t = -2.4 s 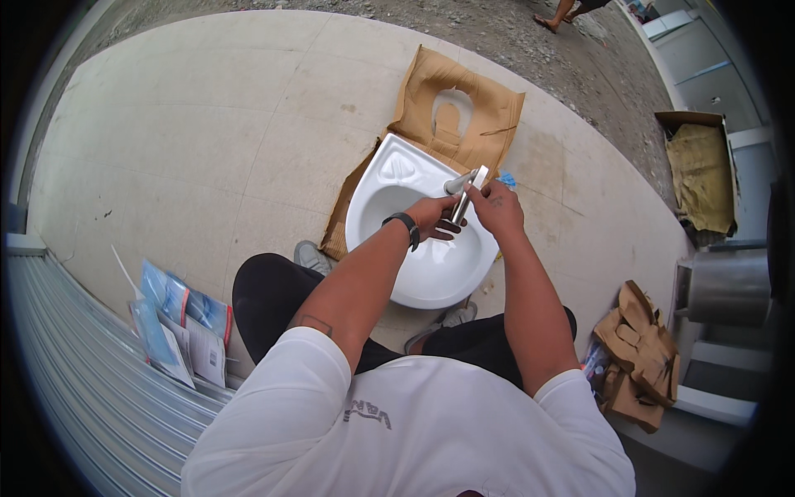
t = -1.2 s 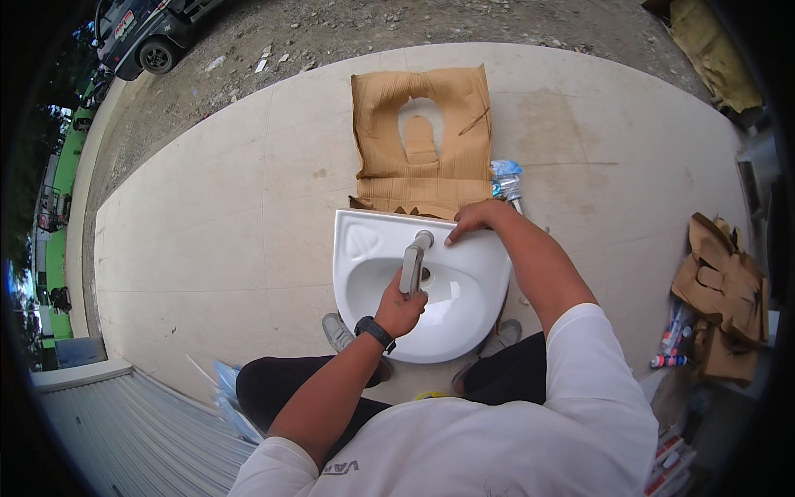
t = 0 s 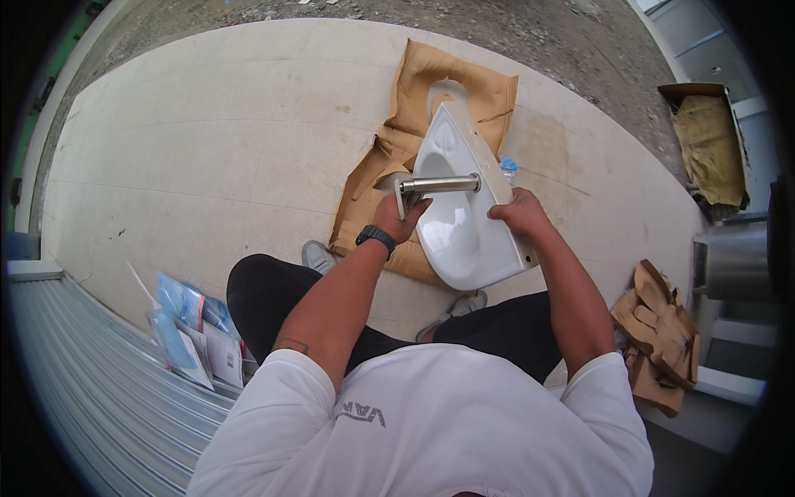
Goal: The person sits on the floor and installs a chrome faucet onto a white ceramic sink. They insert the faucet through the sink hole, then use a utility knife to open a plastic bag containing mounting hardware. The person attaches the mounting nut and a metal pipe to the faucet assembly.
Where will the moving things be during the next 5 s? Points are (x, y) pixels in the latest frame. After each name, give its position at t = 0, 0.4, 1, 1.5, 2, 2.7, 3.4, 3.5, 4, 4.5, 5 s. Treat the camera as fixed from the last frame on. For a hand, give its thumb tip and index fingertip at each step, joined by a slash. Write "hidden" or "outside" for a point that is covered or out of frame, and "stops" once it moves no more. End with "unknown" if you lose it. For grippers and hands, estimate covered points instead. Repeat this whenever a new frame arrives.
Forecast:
white ceramic sink: (467, 205) (452, 210) (415, 224) (389, 225) (387, 226) (406, 230) (411, 220) (410, 218) (408, 218) (430, 226) (393, 232)
chrome faucet: (435, 185) (408, 198) (340, 233) (329, 234) (319, 234) (332, 230) (331, 226) (331, 225) (328, 232) (343, 226) (326, 226)
left hand: (428, 201)/(423, 195) (403, 212)/(391, 206) (418, 217)/(389, 204) (370, 220)/(340, 212) (368, 224)/(340, 213) (389, 234)/(367, 214) (387, 222)/(364, 211) (386, 222)/(364, 212) (381, 222)/(360, 215) (420, 239)/(392, 223) (388, 239)/(356, 219)
right hand: (491, 212)/(502, 202) (462, 230)/(487, 219) (385, 258)/(416, 237) (375, 282)/(380, 273) (441, 228)/(452, 221) (452, 233)/(455, 234) (451, 234)/(457, 235) (452, 233)/(458, 233) (453, 221)/(459, 226) (482, 229)/(476, 232) (443, 232)/(439, 236)

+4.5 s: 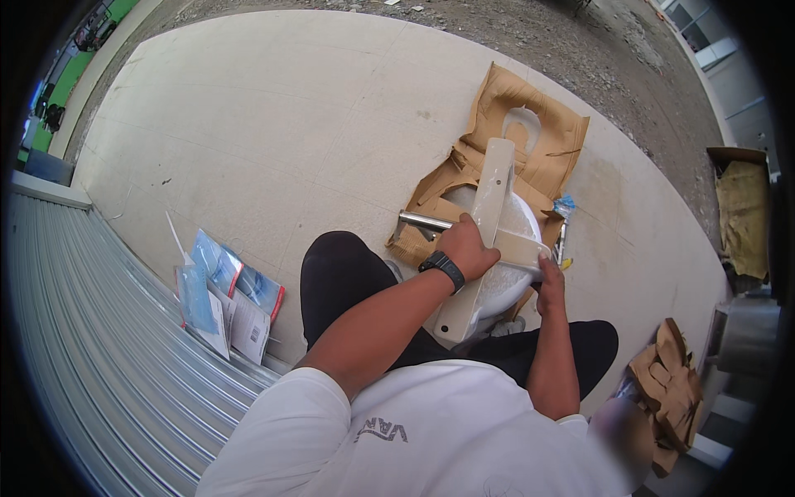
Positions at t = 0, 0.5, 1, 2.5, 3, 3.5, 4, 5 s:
white ceramic sink: (494, 242) (473, 246) (467, 244) (492, 280) (489, 272) (494, 239) (502, 254) (485, 252)
chrome faucet: (421, 222) (419, 222) (422, 219) (430, 244) stops
clear plastic hardware bag with blue header: (563, 224) (563, 224) (563, 224) (511, 234) (484, 257) (493, 261) (494, 259) (502, 249)
yellow and black utility knife: (566, 263) (566, 263) (566, 263) (566, 263) (566, 263) (560, 268) (579, 232) (575, 251)
left hand: (491, 251)/(466, 231) (461, 244)/(433, 219) (454, 233)/(423, 189) (498, 253)/(492, 220) (488, 251)/(488, 242) (491, 263)/(494, 248) (498, 260)/(502, 243) (505, 253)/(509, 239)
right hand: (543, 254)/(534, 257) (508, 250)/(500, 254) (534, 232)/(526, 245) (576, 288)/(568, 271) (545, 279)/(546, 278) (537, 271)/(549, 266) (581, 237)/(581, 228) (589, 278)/(579, 263)

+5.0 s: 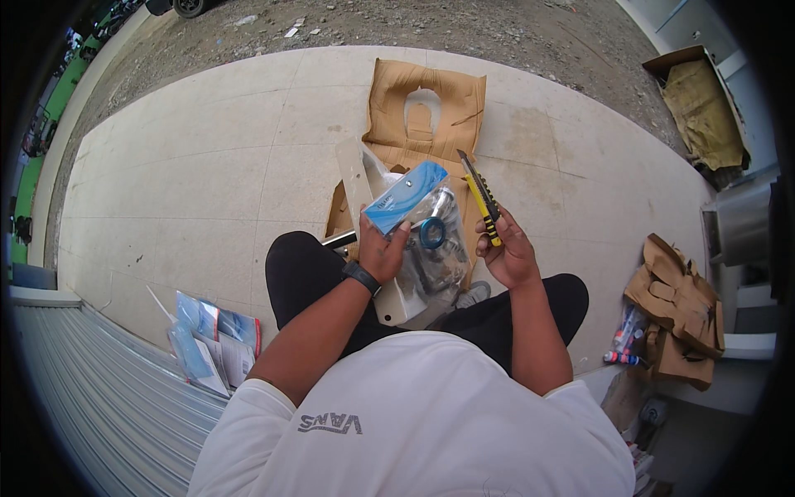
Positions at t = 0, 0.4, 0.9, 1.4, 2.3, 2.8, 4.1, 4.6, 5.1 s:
yellow and black utility knife: (481, 199) (488, 199) (479, 213) (464, 226) (458, 200) (495, 177) (466, 203) (477, 179) (498, 210)
left hand: (405, 224)/(408, 211) (406, 222)/(410, 213) (406, 219)/(413, 218) (398, 215)/(406, 215) (399, 216)/(402, 226) (399, 216)/(400, 229) (399, 216)/(401, 228) (399, 217)/(401, 229) (403, 219)/(404, 223)
right hand: (502, 219)/(490, 209) (498, 229)/(487, 211) (492, 229)/(482, 219) (472, 236)/(458, 217) (471, 209)/(456, 195) (504, 190)/(495, 172) (476, 214)/(461, 198) (489, 188)/(479, 175) (497, 212)/(496, 214)

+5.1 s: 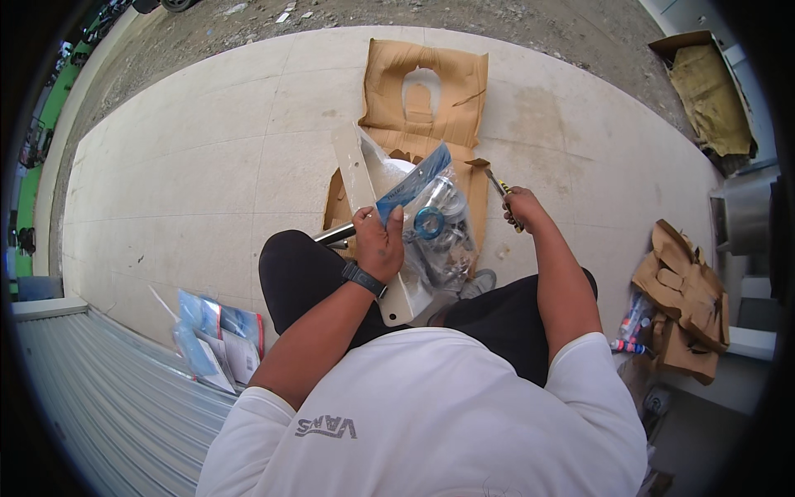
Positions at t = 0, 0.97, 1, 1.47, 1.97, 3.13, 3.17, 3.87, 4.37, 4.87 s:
clear plastic hardware bag with blue header: (431, 216) (428, 214) (427, 214) (428, 216) (431, 217) (435, 214) (435, 214) (438, 209) (431, 216) (445, 230)
yellow and black utility knife: (504, 196) (466, 211) (466, 215) (434, 219) (504, 151) (513, 205) (512, 213) (491, 250) stops
right hand: (503, 198)/(501, 200) (459, 219)/(463, 214) (462, 223)/(467, 216) (436, 230)/(433, 211) (499, 163)/(508, 155) (508, 186)/(509, 197) (506, 199)/(506, 208) (510, 207)/(513, 200) (444, 215)/(436, 207) (477, 212)/(478, 210)

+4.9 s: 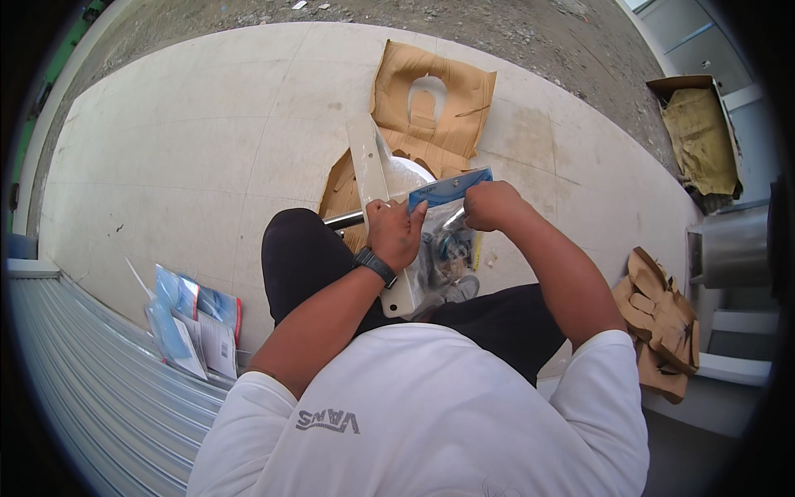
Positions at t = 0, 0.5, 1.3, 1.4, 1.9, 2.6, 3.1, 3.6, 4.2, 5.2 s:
clear plastic hardware bag with blue header: (447, 230) (450, 242) (452, 237) (451, 228) (452, 231) (452, 231) (454, 238) (453, 240) (460, 233) (452, 210)
left hand: (424, 206)/(416, 218) (434, 215)/(419, 227) (436, 217)/(421, 230) (435, 215)/(420, 227) (437, 213)/(419, 225) (439, 218)/(422, 231) (440, 220)/(424, 231) (440, 221)/(426, 228) (441, 221)/(432, 220) (446, 238)/(435, 208)
right hand: (477, 216)/(478, 215) (474, 231)/(476, 230) (476, 229)/(478, 226) (480, 215)/(482, 211) (476, 221)/(478, 214) (465, 226)/(467, 228) (465, 237)/(470, 235) (464, 230)/(472, 231) (476, 229)/(481, 236) (461, 209)/(466, 197)

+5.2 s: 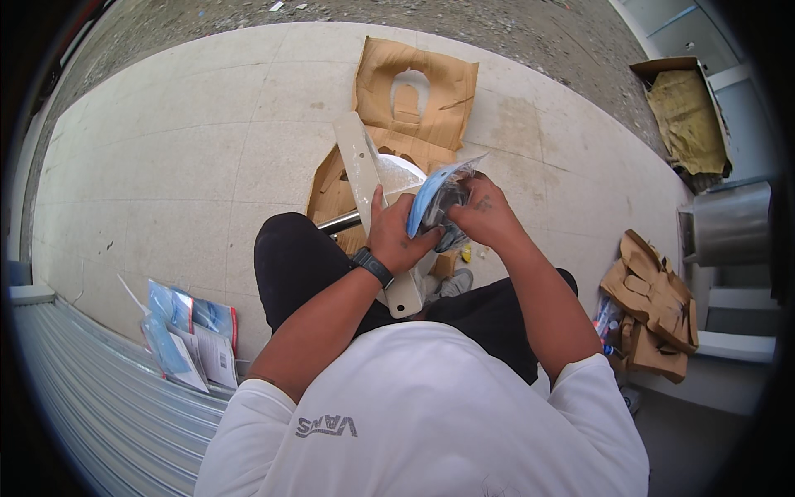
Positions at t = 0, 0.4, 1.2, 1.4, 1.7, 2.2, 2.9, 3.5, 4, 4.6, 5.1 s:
clear plastic hardware bag with blue header: (443, 205) (449, 205) (444, 204) (442, 203) (438, 203) (441, 205) (443, 233) (443, 239) (450, 240) (465, 237) (470, 231)
left hand: (439, 234)/(426, 204) (438, 222)/(423, 197) (434, 229)/(427, 203) (432, 221)/(425, 201) (431, 225)/(427, 203) (432, 235)/(428, 206) (428, 221)/(436, 199) (433, 229)/(442, 204) (434, 236)/(442, 213) (446, 244)/(449, 235) (447, 245)/(457, 226)
right hand: (453, 204)/(457, 192) (455, 199)/(457, 194) (458, 182)/(463, 182) (456, 208)/(458, 187) (454, 212)/(456, 195) (452, 212)/(450, 194) (452, 217)/(457, 207) (460, 239)/(461, 221) (462, 238)/(466, 228) (474, 251)/(479, 240) (479, 251)/(475, 235)

